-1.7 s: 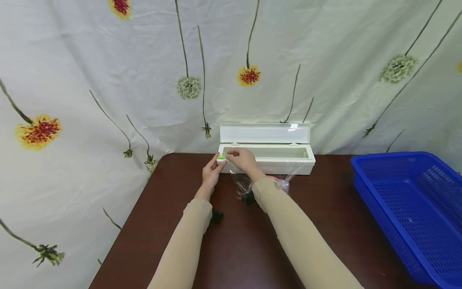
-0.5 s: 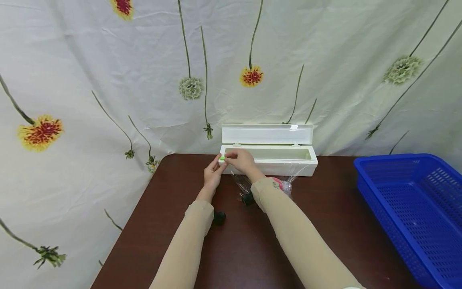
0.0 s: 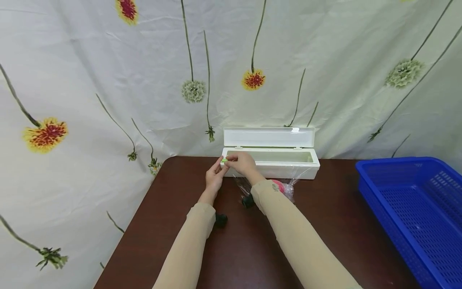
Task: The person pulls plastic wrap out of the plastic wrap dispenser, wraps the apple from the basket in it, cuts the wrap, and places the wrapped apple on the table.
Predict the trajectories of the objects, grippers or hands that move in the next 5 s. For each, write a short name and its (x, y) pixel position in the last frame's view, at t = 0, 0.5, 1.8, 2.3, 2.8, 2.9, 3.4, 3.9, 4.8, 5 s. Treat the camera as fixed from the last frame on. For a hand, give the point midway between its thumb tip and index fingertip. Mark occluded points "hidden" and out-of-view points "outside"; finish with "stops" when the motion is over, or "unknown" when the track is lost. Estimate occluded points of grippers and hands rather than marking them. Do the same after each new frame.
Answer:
green sliding cutter: (224, 161) (226, 160) (229, 161) (230, 160) (232, 161) (232, 161) (234, 161) (235, 161) stops
right hand: (217, 160) (219, 160) (223, 160) (224, 161) (225, 161) (226, 161) (227, 161) (228, 161) stops

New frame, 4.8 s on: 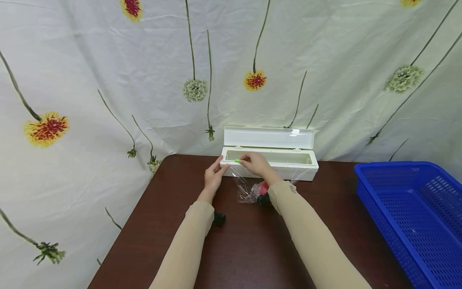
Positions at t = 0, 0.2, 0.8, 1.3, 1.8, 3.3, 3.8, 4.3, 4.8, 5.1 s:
green sliding cutter: (238, 161) (238, 160) (240, 161) (241, 161) (242, 161) (246, 161) (252, 162) (253, 162) stops
right hand: (230, 161) (231, 161) (232, 161) (233, 161) (235, 162) (239, 161) (244, 162) (246, 162) (248, 162) (249, 162)

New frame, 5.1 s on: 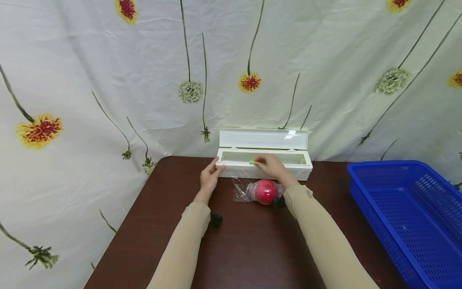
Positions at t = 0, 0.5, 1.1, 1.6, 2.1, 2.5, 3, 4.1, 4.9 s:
green sliding cutter: (252, 162) (254, 163) (260, 162) (262, 163) (263, 162) (265, 162) (272, 163) (278, 163) (282, 164)
right hand: (245, 162) (246, 163) (253, 163) (254, 163) (255, 163) (258, 163) (264, 163) (270, 163) (274, 163)

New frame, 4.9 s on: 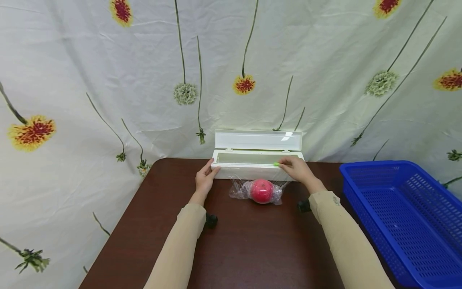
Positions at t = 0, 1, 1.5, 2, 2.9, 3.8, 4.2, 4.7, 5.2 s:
green sliding cutter: (276, 165) (281, 164) (283, 164) (285, 164) (292, 164) (296, 164) (297, 165) (298, 164) (302, 164)
right hand: (269, 164) (274, 164) (275, 165) (278, 164) (285, 164) (289, 164) (289, 165) (290, 165) (295, 165)

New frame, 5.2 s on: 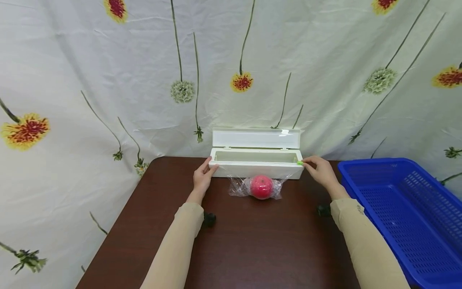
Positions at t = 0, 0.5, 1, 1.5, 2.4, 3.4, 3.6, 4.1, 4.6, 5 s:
left hand: (206, 160) (205, 160) (204, 161) (203, 161) (202, 169) (235, 183) (240, 184) (241, 189) (241, 193) (241, 194)
right hand: (293, 163) (293, 163) (293, 162) (294, 166) (284, 177) (262, 182) (260, 184) (257, 190) (258, 193) (258, 195)

